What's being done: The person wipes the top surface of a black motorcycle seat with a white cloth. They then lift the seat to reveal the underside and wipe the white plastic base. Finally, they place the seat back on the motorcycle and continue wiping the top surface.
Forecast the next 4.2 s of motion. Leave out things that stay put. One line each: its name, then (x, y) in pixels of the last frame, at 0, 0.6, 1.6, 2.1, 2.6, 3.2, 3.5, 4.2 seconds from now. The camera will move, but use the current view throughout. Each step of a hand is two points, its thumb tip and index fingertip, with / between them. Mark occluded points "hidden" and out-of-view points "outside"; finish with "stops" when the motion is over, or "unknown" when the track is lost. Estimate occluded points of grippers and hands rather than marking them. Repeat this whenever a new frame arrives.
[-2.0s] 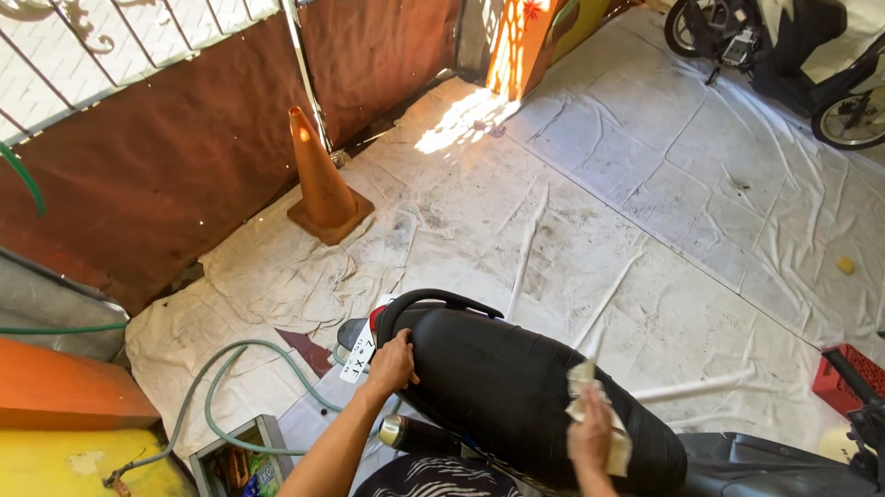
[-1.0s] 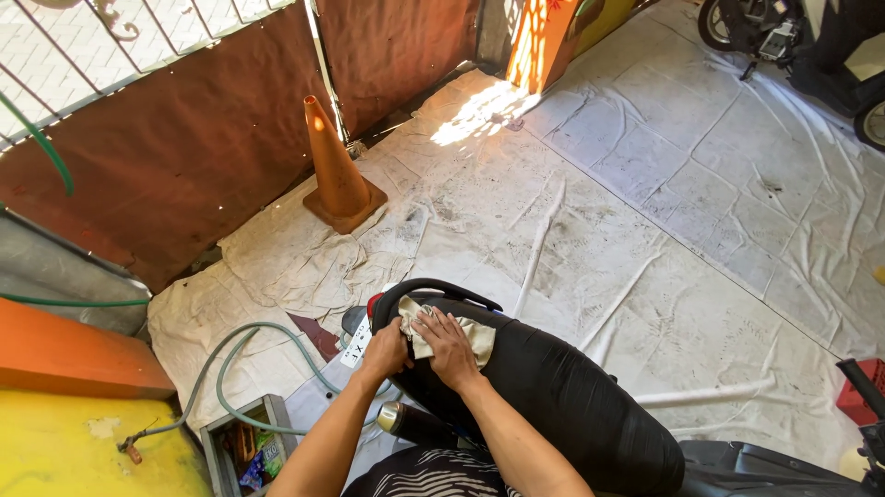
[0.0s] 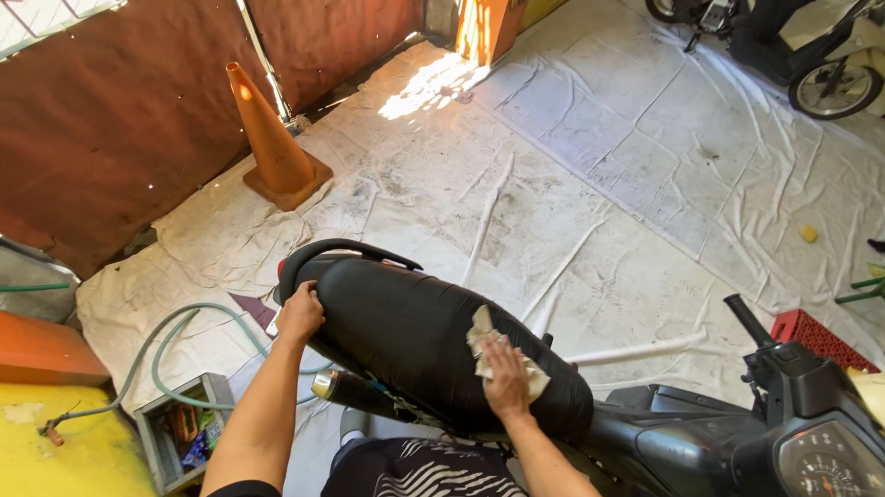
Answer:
white cloth: (503, 355) (491, 337) (424, 286) (395, 317) (404, 299) (422, 308) (418, 347) (435, 300)
left hand: (311, 290)/(316, 287) (338, 297)/(322, 276) (347, 298)/(325, 277) (348, 297)/(327, 275) (347, 300)/(326, 280) stops
right hand: (492, 360)/(480, 338) (476, 337)/(486, 316) (411, 267)/(409, 262) (427, 306)/(462, 290) (377, 291)/(400, 264) (416, 307)/(420, 300) (419, 355)/(414, 340) (436, 294)/(439, 285)

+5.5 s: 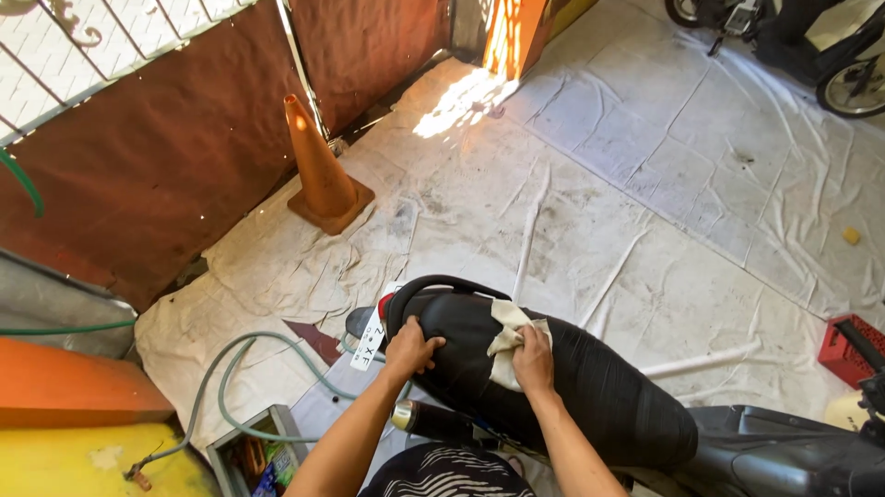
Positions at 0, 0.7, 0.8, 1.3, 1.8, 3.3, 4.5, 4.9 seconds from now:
white cloth: (514, 344) (517, 358) (514, 358) (485, 349) (503, 354) (496, 353) outside outside
black motorcycle seat with white base: (550, 381) (550, 381) (550, 381) (550, 381) (550, 381) (555, 373) outside outside
left hand: (449, 345)/(418, 326) (446, 344)/(421, 337) (443, 347)/(418, 336) (451, 345)/(425, 339) (448, 348)/(423, 340) (448, 333)/(426, 317) outside outside
right hand: (521, 347)/(516, 337) (520, 381)/(515, 367) (516, 378)/(513, 365) (479, 370)/(476, 358) (494, 362)/(491, 331) (497, 363)/(482, 341) outside outside

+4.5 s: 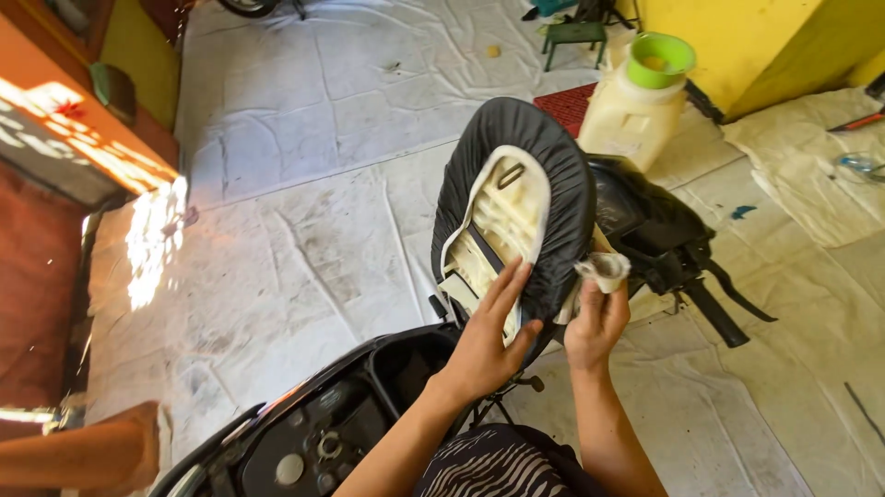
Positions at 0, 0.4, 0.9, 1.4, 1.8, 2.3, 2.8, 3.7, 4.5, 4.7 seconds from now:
white cloth: (597, 273) (582, 306) (666, 234) (596, 236) (540, 335) (506, 375) (533, 163) (452, 289) (456, 333) (425, 311)
black motorcycle seat with white base: (512, 218) (539, 228) (525, 219) (534, 212) (529, 209) (539, 219) (524, 238) (541, 220) stops
left hand: (537, 322)/(529, 259) (552, 345)/(562, 301) (533, 354)/(536, 305) (526, 353)/(522, 306) (506, 347)/(502, 338) (481, 358)/(493, 338) (439, 349)/(442, 331) (435, 331)/(436, 315) (438, 313)/(448, 313) (401, 298)/(405, 297)
right hand: (594, 279)/(594, 254) (571, 315)/(568, 297) (628, 254)/(648, 212) (577, 245)/(577, 224) (515, 344)/(505, 335) (495, 376)/(490, 364) (528, 188)/(521, 155) (458, 293)/(449, 283) (464, 329)/(487, 295) (573, 307)/(587, 292)

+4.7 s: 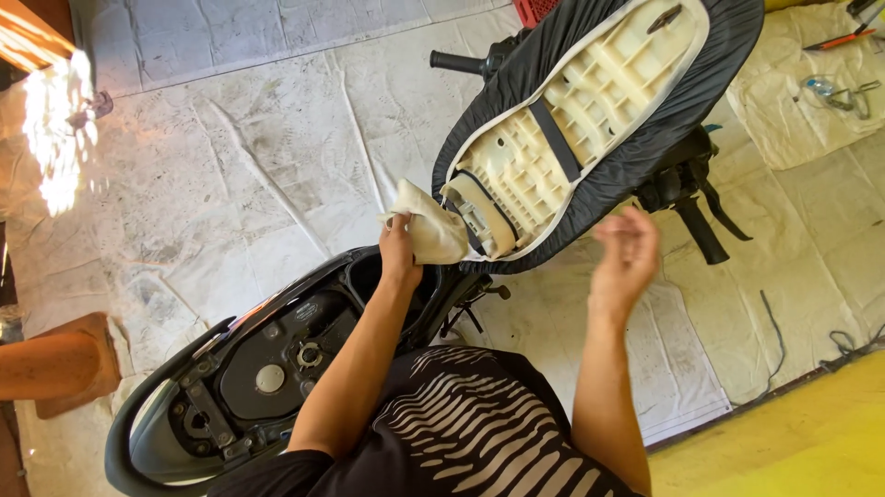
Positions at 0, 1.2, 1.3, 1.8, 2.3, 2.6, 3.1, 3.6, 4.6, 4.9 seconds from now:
white cloth: (430, 226) (471, 182) (474, 181) (487, 179) (503, 164) (508, 192) (506, 174) (507, 182) (505, 173) (507, 166)
black motorcycle seat with white base: (584, 124) (588, 120) (590, 119) (593, 119) (595, 109) (590, 119) (591, 118) (596, 110) (594, 112) (596, 105)
left hand: (405, 212)/(406, 211) (484, 204)/(481, 173) (485, 208)/(479, 189) (501, 188)/(504, 163) (532, 184)/(530, 166) (548, 186)/(549, 182) (534, 194)/(532, 175) (540, 197)/(544, 184) (537, 202)/(537, 181) (534, 194)/(536, 172)
right hand: (609, 221)/(628, 205) (603, 165)/(644, 148) (604, 162)/(647, 144) (602, 171)/(646, 153) stops

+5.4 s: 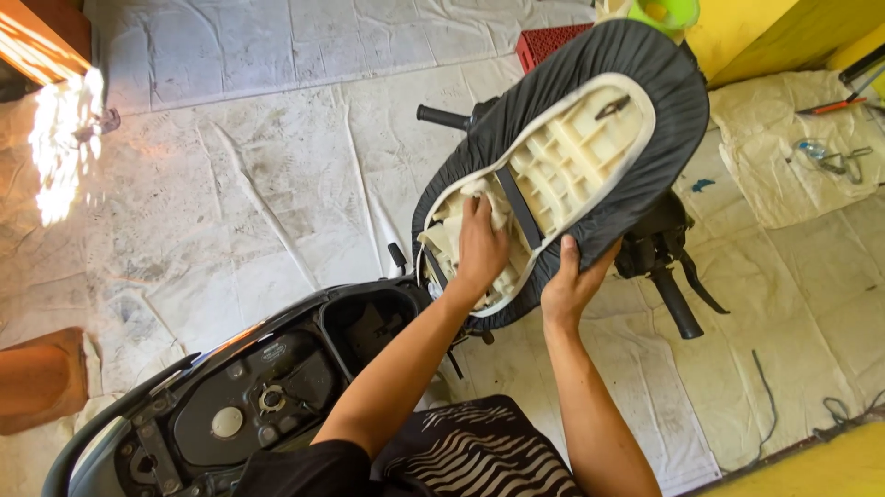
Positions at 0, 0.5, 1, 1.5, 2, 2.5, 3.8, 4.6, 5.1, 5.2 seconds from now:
white cloth: (474, 210) (482, 253) (488, 264) (482, 259) (489, 274) (494, 273) (503, 290) (487, 280) (456, 250) (455, 274)
left hand: (495, 233)/(495, 204) (517, 279)/(515, 265) (514, 288)/(511, 274) (519, 274)/(512, 253) (536, 290)/(520, 299) (533, 288)/(525, 289) (526, 320)/(532, 296) (508, 281)/(498, 271) (471, 277)/(475, 246) (467, 295)/(480, 272)
right hand: (567, 235)/(614, 219) (565, 232)/(613, 216) (571, 233)/(616, 216) (575, 236)/(618, 218) (573, 234)/(617, 218) (569, 236)/(613, 219) (583, 246)/(616, 220) (573, 240)/(623, 226) stops

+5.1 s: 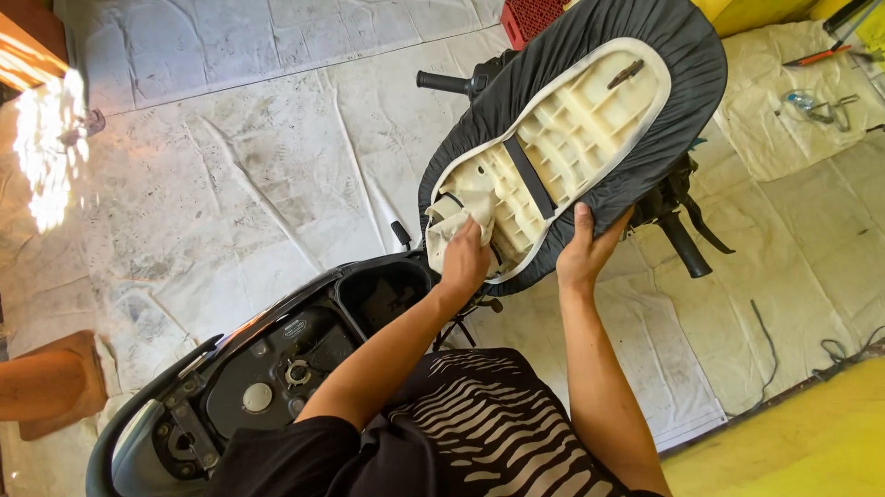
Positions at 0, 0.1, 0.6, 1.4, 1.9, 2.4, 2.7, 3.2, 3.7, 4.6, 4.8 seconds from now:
white cloth: (460, 221) (461, 244) (409, 182) (461, 203) (470, 205) (505, 199) (489, 221) (512, 188) (535, 135) (466, 213) (456, 221)
black motorcycle seat with white base: (567, 141) (566, 141) (570, 144) (572, 137) (570, 140) (564, 144) (566, 142) (563, 144) (564, 146) (551, 155) (552, 153)
left hand: (477, 246)/(479, 215) (474, 264)/(485, 241) (422, 179)/(411, 175) (494, 214)/(481, 183) (488, 204)/(500, 208) (549, 234)/(558, 202) (515, 253)/(515, 245) (549, 236)/(551, 224) (593, 166)/(599, 124) (503, 235)/(494, 200) (472, 269)/(480, 244)
right hand: (579, 198)/(629, 183) (579, 196)/(624, 180) (586, 198)/(630, 181) (581, 196)/(632, 179) (587, 197)/(633, 181) (581, 200)/(629, 184) (586, 197)/(631, 179) (578, 205)/(620, 187) (580, 209)/(618, 180) (563, 215)/(613, 193) (561, 218)/(607, 196)

